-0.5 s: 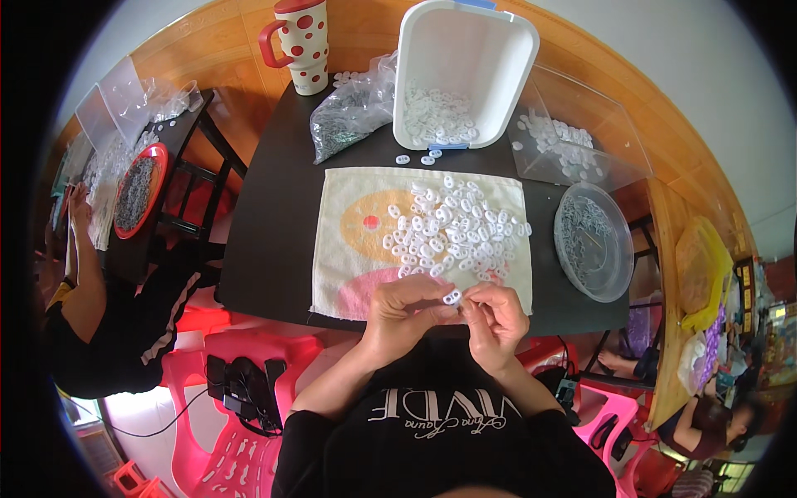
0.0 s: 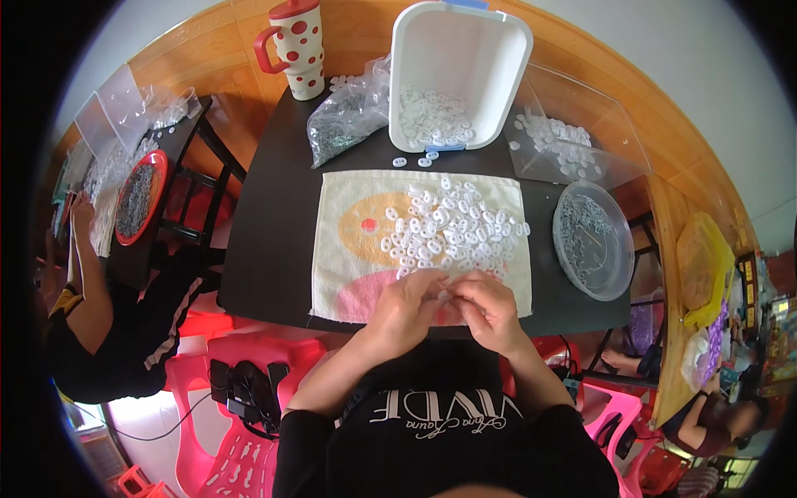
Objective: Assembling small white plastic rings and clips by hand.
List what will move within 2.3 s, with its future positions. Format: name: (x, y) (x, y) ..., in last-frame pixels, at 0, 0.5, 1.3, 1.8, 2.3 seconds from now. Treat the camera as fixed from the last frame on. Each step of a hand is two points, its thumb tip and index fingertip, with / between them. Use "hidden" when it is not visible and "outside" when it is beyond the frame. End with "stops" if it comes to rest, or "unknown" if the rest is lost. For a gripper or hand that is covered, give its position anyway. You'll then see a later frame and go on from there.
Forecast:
left hand: (436, 301)/(443, 281) (423, 313)/(436, 305) (429, 310)/(437, 294) stops
right hand: (460, 297)/(455, 288) (449, 321)/(446, 310) (474, 300)/(469, 293) (501, 224)/(498, 212) (485, 256)/(479, 246)

